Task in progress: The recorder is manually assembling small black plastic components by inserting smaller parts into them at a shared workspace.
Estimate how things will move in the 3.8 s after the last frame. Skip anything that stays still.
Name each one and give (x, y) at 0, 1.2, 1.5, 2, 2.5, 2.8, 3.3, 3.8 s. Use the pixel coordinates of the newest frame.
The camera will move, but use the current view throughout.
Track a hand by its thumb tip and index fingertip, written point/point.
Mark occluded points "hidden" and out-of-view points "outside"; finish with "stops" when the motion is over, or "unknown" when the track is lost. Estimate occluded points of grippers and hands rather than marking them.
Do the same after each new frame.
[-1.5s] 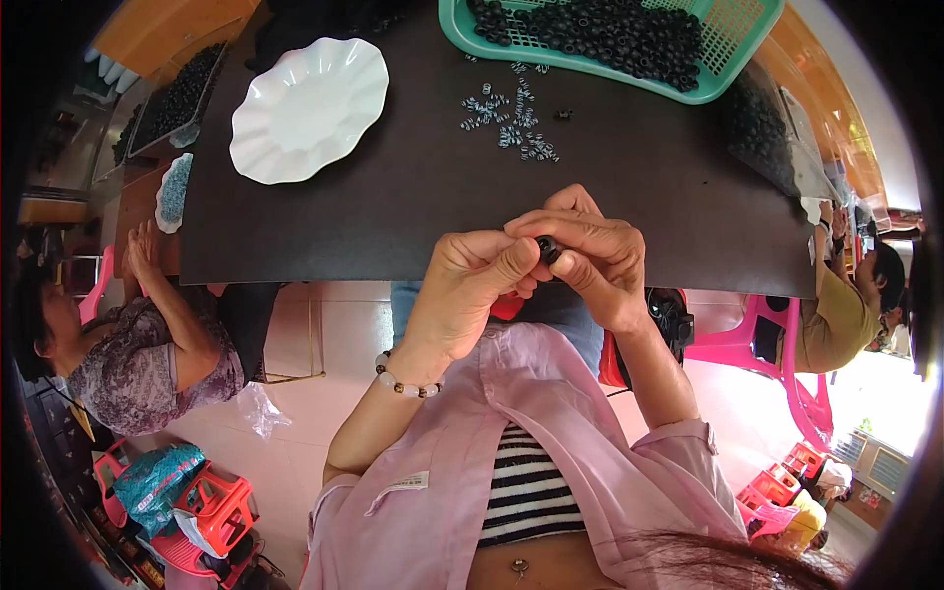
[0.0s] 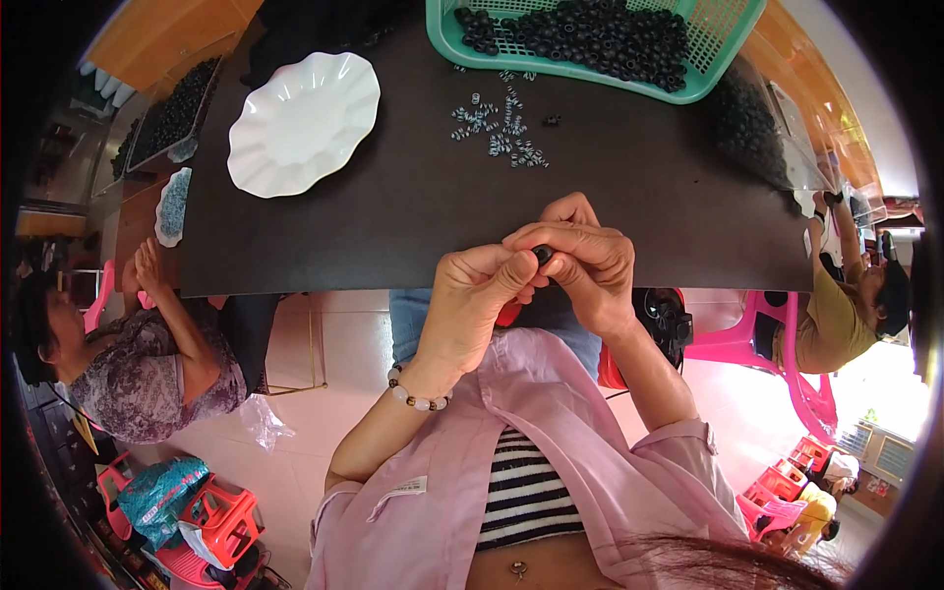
round black plastic housing: hidden hidden hidden (499, 19) (537, 166) (539, 214) (543, 228) (532, 229)
left hand: (524, 253)/(543, 268) (481, 223)/(502, 207) (482, 227)/(507, 213) (485, 225)/(506, 211) (504, 198)/(535, 202) (512, 213)/(538, 223) (516, 229)/(535, 239) (533, 237)/(533, 228)
right hand: (539, 270)/(521, 242) (661, 31)/(656, 21) (518, 19)/(506, 10) (508, 21)/(496, 12) (547, 175)/(539, 152) (550, 227)/(548, 204) (552, 245)/(550, 216) (568, 237)/(563, 213)

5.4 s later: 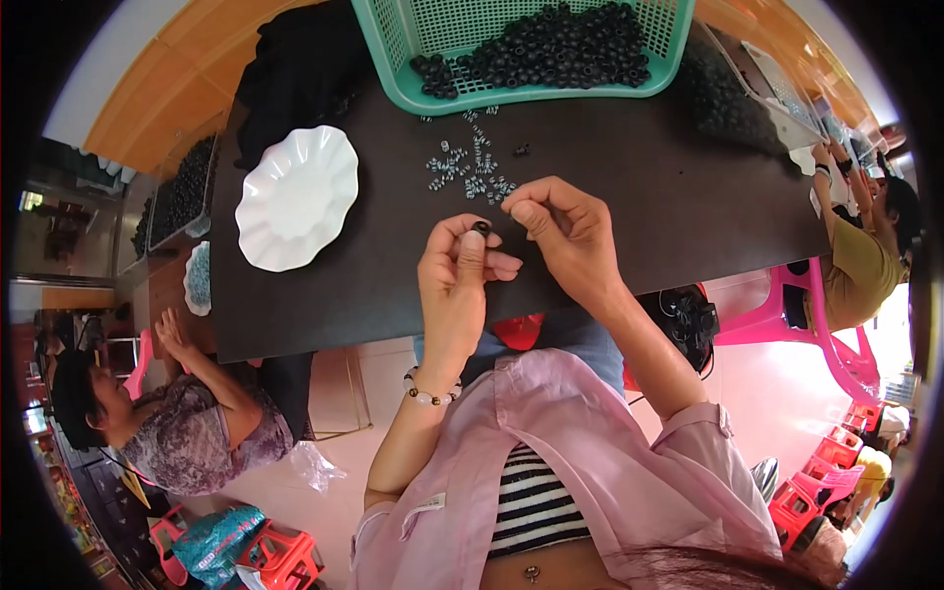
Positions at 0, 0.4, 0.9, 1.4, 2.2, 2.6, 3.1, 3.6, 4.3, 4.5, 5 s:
round black plastic housing: (481, 229) (498, 228) (538, 262) (550, 286) (488, 282) (489, 277) (497, 268) (504, 275) (465, 253) (459, 243) (462, 235)
small black plastic plunger: hidden hidden (563, 207) (563, 207) (563, 207) (563, 207) (563, 207) (563, 207) (563, 207) (555, 195) (560, 181)
small metal spring: hidden hidden hidden hidden hidden hidden (539, 245) (510, 278) (467, 252) (461, 242) (465, 236)
left hand: (478, 231)/(491, 227) (492, 229)/(504, 220) (528, 260)/(543, 253) (536, 281)/(560, 277) (473, 285)/(497, 275) (476, 283)/(502, 268) (481, 272)/(508, 263) (490, 281)/(510, 264) (449, 259)/(478, 247) (442, 247)/(471, 236) (447, 239)/(473, 231)
right hand: (512, 212)/(506, 212) (559, 192)/(556, 186) (551, 277)/(541, 250) (564, 294)/(563, 274) (583, 203)/(578, 185) (565, 215)/(566, 200) (565, 238)/(566, 229) (528, 284)/(533, 269) (581, 187)/(580, 169) (567, 201)/(565, 180) (570, 181)/(564, 176)

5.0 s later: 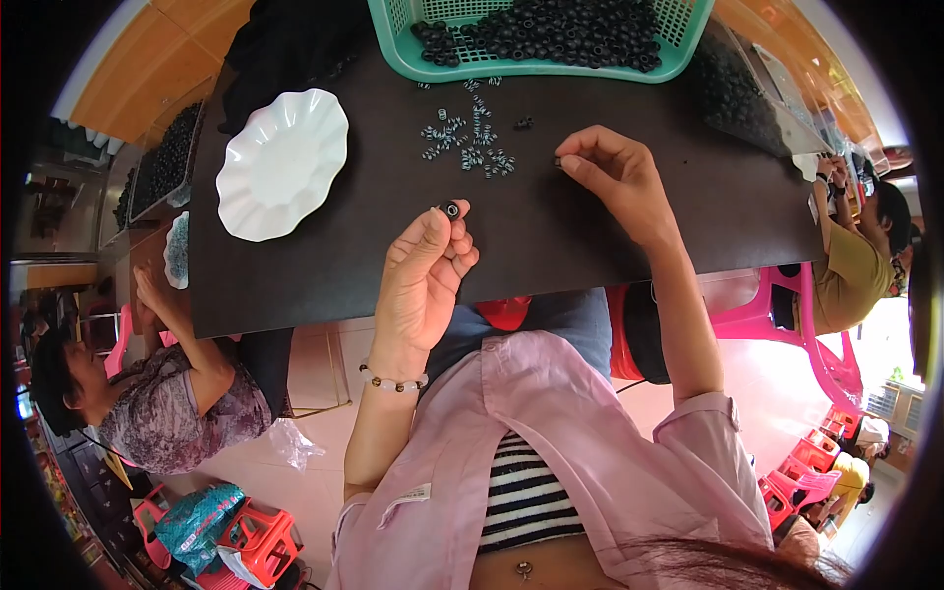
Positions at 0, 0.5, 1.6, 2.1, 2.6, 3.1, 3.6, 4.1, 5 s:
round black plastic housing: (450, 209) (477, 213) (498, 228) (499, 234) (497, 230) (502, 241) (502, 251) (510, 267) hidden
small black plastic plunger: (558, 161) (547, 176) (511, 229) (509, 233) (507, 230) (512, 244) (514, 258) hidden hidden
small metal spring: (453, 211) (480, 214) hidden hidden hidden hidden hidden hidden hidden
left hand: (433, 213)/(462, 206) (461, 215)/(488, 211) (477, 230)/(497, 237) (479, 237)/(497, 235) (474, 232)/(491, 238) (487, 244)/(502, 239) (477, 251)/(501, 262) (493, 268)/(512, 274) (478, 238)/(509, 235)
right hand: (567, 161)/(561, 156) (559, 174)/(549, 166) (515, 238)/(516, 218) (516, 242)/(517, 223) (515, 239)/(516, 219) (516, 251)/(507, 224) (512, 277)/(487, 237) (509, 287)/(494, 256) (659, 152)/(646, 119)

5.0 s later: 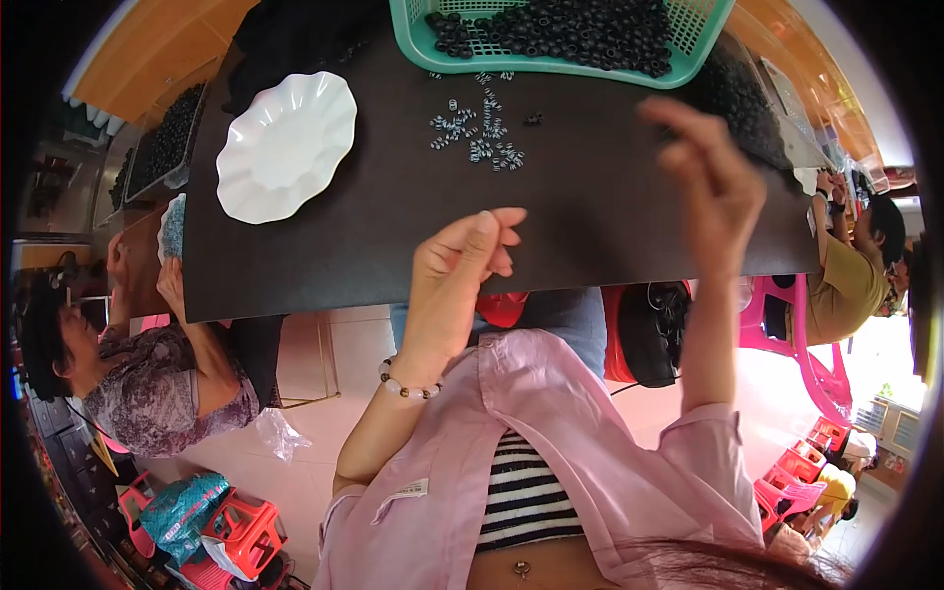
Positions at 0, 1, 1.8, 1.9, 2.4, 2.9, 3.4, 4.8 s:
round black plastic housing: hidden hidden hidden (477, 24) (529, 172) (524, 220) (514, 230) (466, 218)
left hand: (486, 221)/(516, 222) (468, 226)/(502, 219) (477, 232)/(506, 222) (478, 231)/(507, 222) (491, 216)/(518, 210) (494, 216)/(519, 221) (493, 224)/(518, 236) (448, 216)/(475, 217)
right hand: (671, 145)/(659, 113) (552, 55)/(542, 46) (481, 32)/(468, 24) (487, 27)/(477, 18) (542, 175)/(524, 154) (545, 234)/(528, 195) (535, 240)/(525, 208) (478, 75)/(451, 69)

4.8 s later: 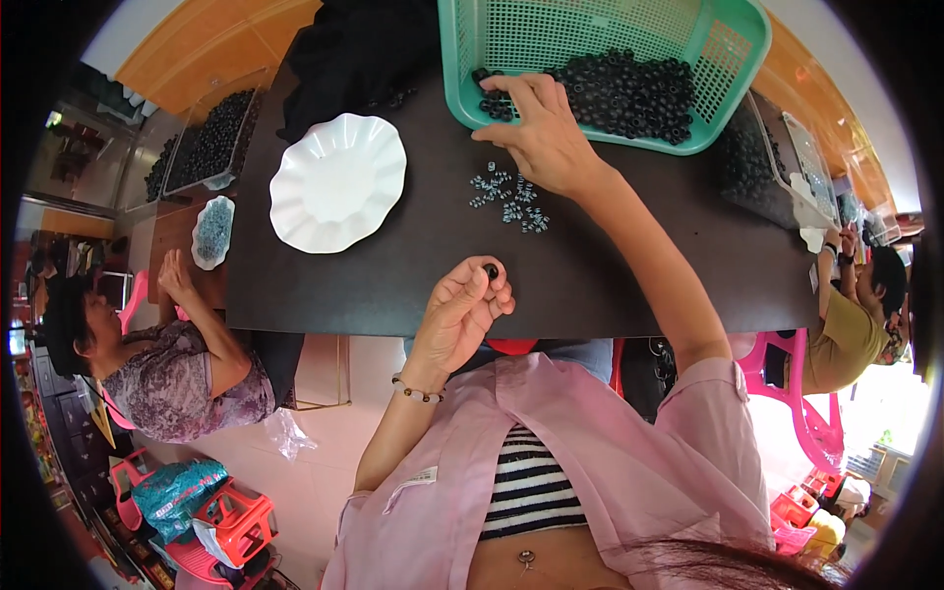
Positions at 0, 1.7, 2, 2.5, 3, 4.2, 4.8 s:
round black plastic housing: (490, 271) (492, 271) (495, 262) (525, 265) (524, 268) (518, 262) (485, 270)
small metal spring: hidden hidden (503, 165) (530, 265) (527, 270) (520, 263) (485, 270)
small black plastic plunger: (563, 185) (563, 185) (563, 185) (563, 185) (563, 185) (590, 183) (617, 234)
left hand: (475, 269)/(497, 271) (477, 267)/(501, 273) (481, 262)/(504, 263) (506, 267)/(531, 259) (509, 270)/(534, 267) (502, 260)/(526, 260) (469, 266)/(491, 269)
right hand: (509, 140)/(486, 133) (502, 140)/(492, 136) (521, 172)/(520, 160) (540, 274)/(537, 261) (564, 256)/(557, 244) (597, 189)/(593, 179) (626, 241)/(622, 231)

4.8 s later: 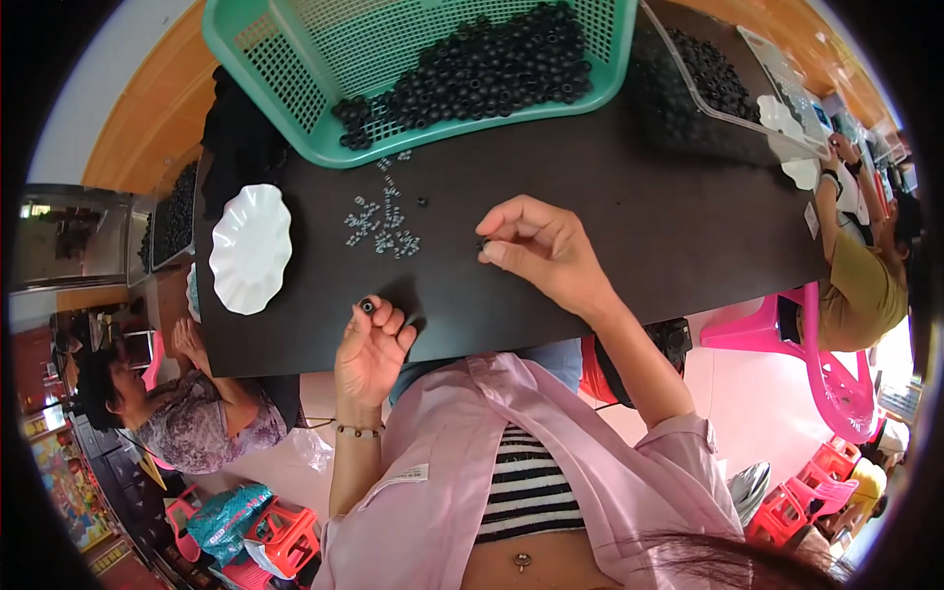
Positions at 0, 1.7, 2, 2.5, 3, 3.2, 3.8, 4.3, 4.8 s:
round black plastic housing: (367, 307) (388, 292) (396, 286) (404, 285) (404, 288) (402, 290) (406, 304) (398, 331) (401, 335)
small metal spring: (367, 307) (390, 293) (397, 287) (407, 286) hidden hidden hidden hidden hidden
small black plastic plunger: (482, 243) (407, 283) (416, 275) (414, 280) (404, 289) (401, 292) (407, 306) (403, 336) hidden
left hand: (352, 306)/(373, 304) (369, 294)/(397, 290) (379, 287)/(406, 284) (385, 283)/(406, 288) (384, 287)/(399, 295) (384, 288)/(398, 297) (389, 300)/(404, 310) (385, 329)/(415, 321) (384, 330)/(410, 331)
right hand: (491, 250)/(486, 239) (417, 283)/(419, 266) (423, 275)/(428, 265) (426, 289)/(422, 267) (419, 298)/(412, 281) (417, 298)/(409, 282) (419, 313)/(413, 294) (394, 362)/(377, 317) (391, 356)/(385, 321)

